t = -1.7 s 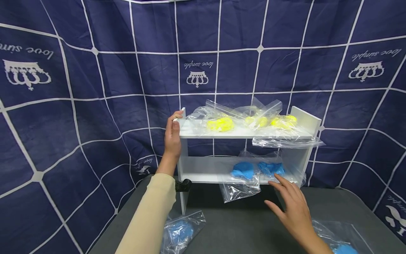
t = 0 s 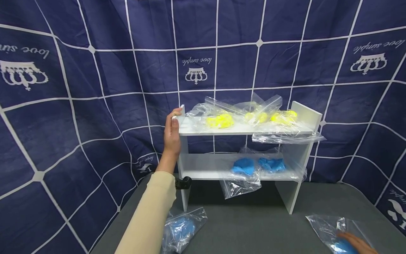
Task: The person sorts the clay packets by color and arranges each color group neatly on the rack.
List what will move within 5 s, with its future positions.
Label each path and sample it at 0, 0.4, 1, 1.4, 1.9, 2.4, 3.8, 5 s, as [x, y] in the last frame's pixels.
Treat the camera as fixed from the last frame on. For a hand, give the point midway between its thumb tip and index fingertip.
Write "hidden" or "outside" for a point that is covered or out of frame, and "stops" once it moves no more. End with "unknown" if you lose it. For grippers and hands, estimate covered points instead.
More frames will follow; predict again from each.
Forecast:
blue clay in clear zip bag: [341, 242] [337, 241] [327, 231] [314, 217] [283, 189] [270, 165] [268, 162] [271, 164]
right hand: [340, 247] [338, 252] [329, 239] [314, 226] [282, 196] [270, 169] [267, 160] [312, 111]

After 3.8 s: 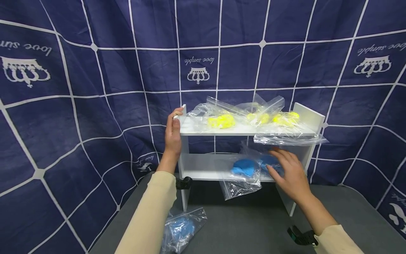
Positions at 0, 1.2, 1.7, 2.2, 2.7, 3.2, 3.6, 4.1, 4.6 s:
left hand: [176, 116] [176, 116] [176, 116] [175, 117] [175, 116] [175, 144] [188, 194] [187, 234] [182, 237]
right hand: [268, 161] [315, 113] [314, 115] stops

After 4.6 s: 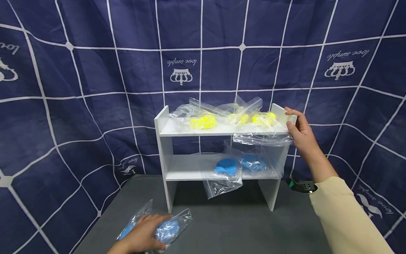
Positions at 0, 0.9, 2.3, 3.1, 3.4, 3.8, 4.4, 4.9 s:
blue clay in clear zip bag: [167, 231] [169, 208] [200, 164] [203, 166] stops
blue clay in clear zip bag: [131, 227] [131, 227] [131, 227] [131, 227] [131, 227] [131, 227] [139, 231] [136, 232]
left hand: [165, 237] [169, 210] [198, 161] [183, 170] [169, 178] [159, 193] [139, 228] [134, 237]

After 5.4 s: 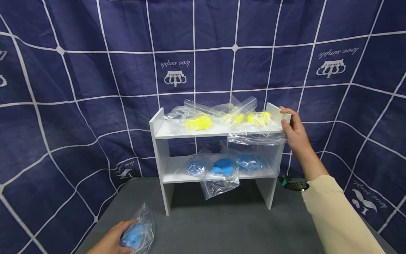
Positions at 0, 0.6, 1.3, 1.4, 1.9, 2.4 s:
blue clay in clear zip bag: [135, 235] [143, 215] [177, 178] [182, 172] [188, 159] [188, 158]
left hand: [131, 241] [138, 218] [172, 178] [175, 172] [182, 162] [182, 159]

